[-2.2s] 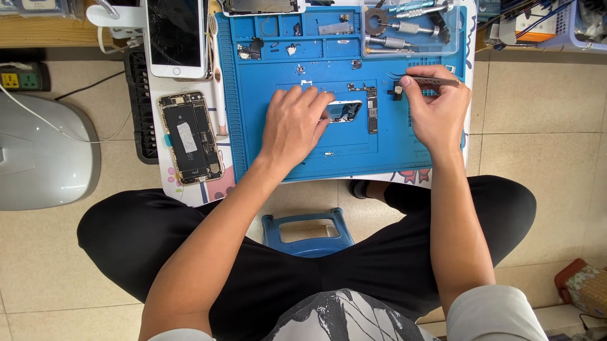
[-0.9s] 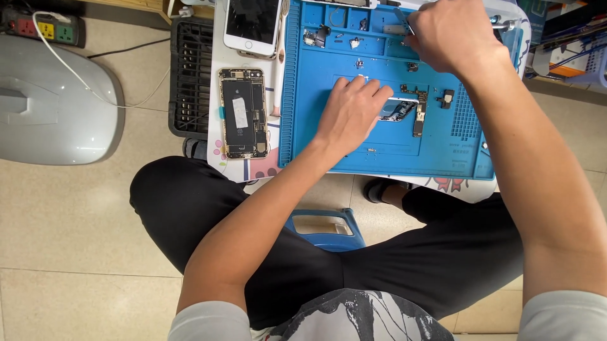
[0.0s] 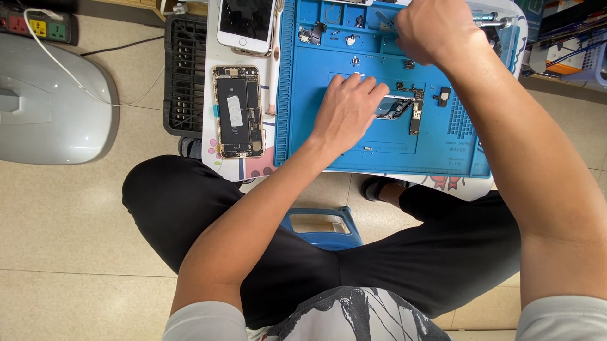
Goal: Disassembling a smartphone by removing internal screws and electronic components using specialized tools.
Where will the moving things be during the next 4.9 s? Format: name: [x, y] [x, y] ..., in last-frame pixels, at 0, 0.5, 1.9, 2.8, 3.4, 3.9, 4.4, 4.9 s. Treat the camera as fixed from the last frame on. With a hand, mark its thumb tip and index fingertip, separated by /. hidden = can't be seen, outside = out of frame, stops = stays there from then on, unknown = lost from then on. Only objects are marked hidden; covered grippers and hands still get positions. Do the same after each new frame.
curved metal tweezers: [391, 25] [389, 26] [404, 18] [421, 14] [413, 13] [416, 7] [416, 8] [434, 12]
right hand: [403, 29]/[428, 40] [402, 27]/[426, 37] [406, 28]/[428, 26] [413, 27]/[427, 25] [409, 25]/[426, 24] [411, 21]/[426, 24] [410, 22]/[425, 23] [420, 25]/[434, 31]

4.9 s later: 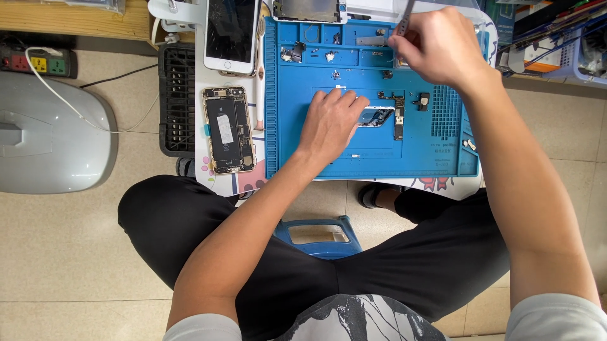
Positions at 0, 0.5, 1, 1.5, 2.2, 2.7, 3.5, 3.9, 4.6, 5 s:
curved metal tweezers: [403, 27] [495, 76] [482, 72] [474, 72] [476, 78] [413, 113] [404, 121] stops
right hand: [392, 38]/[405, 44] [473, 83]/[471, 95] [464, 80]/[462, 88] [461, 77]/[456, 84] [461, 78]/[454, 80] [403, 116]/[402, 111] [397, 119]/[394, 122] [397, 122]/[395, 125] stops

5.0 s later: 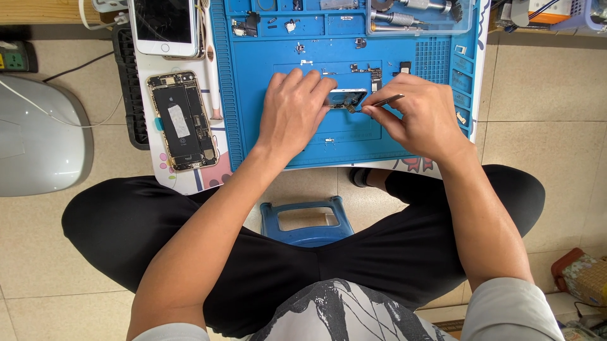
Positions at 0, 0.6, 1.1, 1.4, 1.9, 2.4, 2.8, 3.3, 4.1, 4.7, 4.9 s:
silver phone rear housing: [335, 99] [336, 98] [335, 99] [336, 99] [335, 99] [335, 98] [335, 99] [334, 98] [336, 92] [335, 107] [335, 116]
curved metal tweezers: [377, 103] [382, 102] [383, 102] [384, 101] [387, 97] [392, 92] [387, 91] [384, 86] [457, 50] [457, 61] [448, 88]
left hand: [324, 107]/[331, 90] [324, 108]/[331, 90] [324, 107]/[332, 89] [324, 107]/[332, 90] [324, 106]/[332, 90] [326, 105]/[331, 86] [327, 103]/[332, 84] [331, 115]/[334, 78] [336, 95]/[335, 78] [335, 107]/[322, 79] [330, 120]/[322, 93]
right hand: [369, 103]/[367, 106] [371, 101]/[369, 104] [371, 102]/[369, 103] [373, 101]/[371, 103] [372, 99]/[370, 100] [375, 95]/[377, 111] [371, 94]/[369, 96] [371, 87]/[368, 87] [439, 47]/[445, 26] [455, 63]/[462, 46] [445, 80]/[452, 65]

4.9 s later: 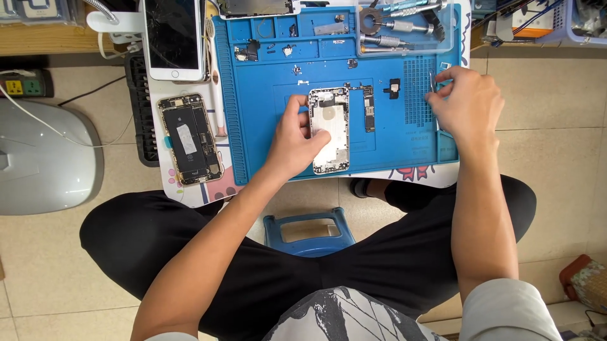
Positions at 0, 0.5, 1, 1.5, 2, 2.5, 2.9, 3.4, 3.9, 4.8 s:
silver phone rear housing: [329, 131] [331, 121] [326, 107] [322, 104] [321, 117] stops
silver precision screwdriver: [403, 27] [403, 27] [403, 27] [403, 27] [403, 27] [403, 27] [403, 27] [403, 27] [399, 34] [376, 62]
left hand: [325, 135]/[316, 110] [324, 129]/[314, 105] [320, 125]/[301, 101] [305, 112]/[280, 95] [271, 111]/[273, 103] [277, 119]/[284, 100] [274, 119]/[280, 100] [275, 94]/[282, 89] [277, 89]/[276, 83] [271, 99]/[279, 81]
right hand: [431, 95]/[437, 81] [362, 104]/[364, 91] [328, 135]/[333, 96] [330, 131]/[328, 94] [331, 134]/[337, 128] [333, 138]/[333, 129] [332, 132]/[332, 123] [403, 28]/[401, 19] [404, 27]/[405, 16] [371, 62]/[369, 63]

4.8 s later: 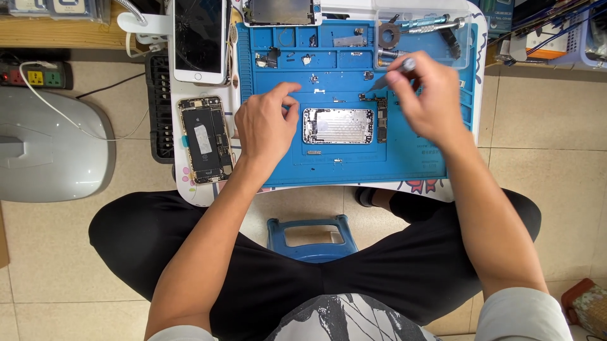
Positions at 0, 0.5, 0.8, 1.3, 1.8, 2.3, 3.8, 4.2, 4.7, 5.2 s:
silver precision screwdriver: [396, 74] [366, 85] [345, 99] [328, 106] [329, 107] [319, 112] [306, 110] [309, 110] [313, 110] [318, 110]
left hand: [290, 104]/[299, 87] [287, 109]/[295, 97] [300, 113]/[301, 107] [300, 115]/[302, 111] [300, 114]/[303, 111] [300, 114]/[302, 112] [299, 115]/[300, 113] [299, 115]/[301, 113] [299, 116]/[302, 112] [299, 120]/[301, 112]
right hand: [391, 74]/[389, 75] [355, 93]/[359, 86] [336, 103]/[334, 97] [321, 111]/[318, 103] [319, 115]/[317, 106] [310, 118]/[308, 112] [308, 108]/[307, 105] [315, 103]/[311, 100] [309, 108]/[308, 100] [315, 111]/[314, 104]

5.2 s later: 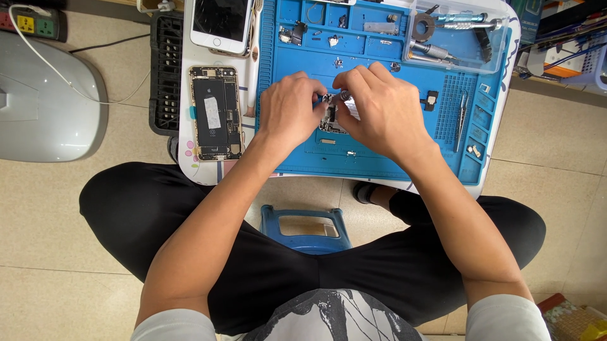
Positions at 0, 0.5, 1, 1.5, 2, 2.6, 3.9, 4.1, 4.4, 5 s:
curved metal tweezers: [461, 122] [461, 122] [461, 122] [461, 122] [461, 122] [461, 122] [461, 122] [466, 123] [472, 122] [400, 119]
silver precision screwdriver: [344, 97] [344, 98] [350, 94] [376, 83] [397, 86] [475, 51] [456, 48] stops
right hand: [342, 96]/[343, 89] [346, 103]/[342, 94] [350, 97]/[347, 92] [366, 88]/[379, 80] [383, 90]/[399, 85] [470, 51]/[475, 40] [470, 95]/[474, 99] [461, 101]/[468, 107] [476, 108]/[470, 95] [401, 114]/[386, 116]

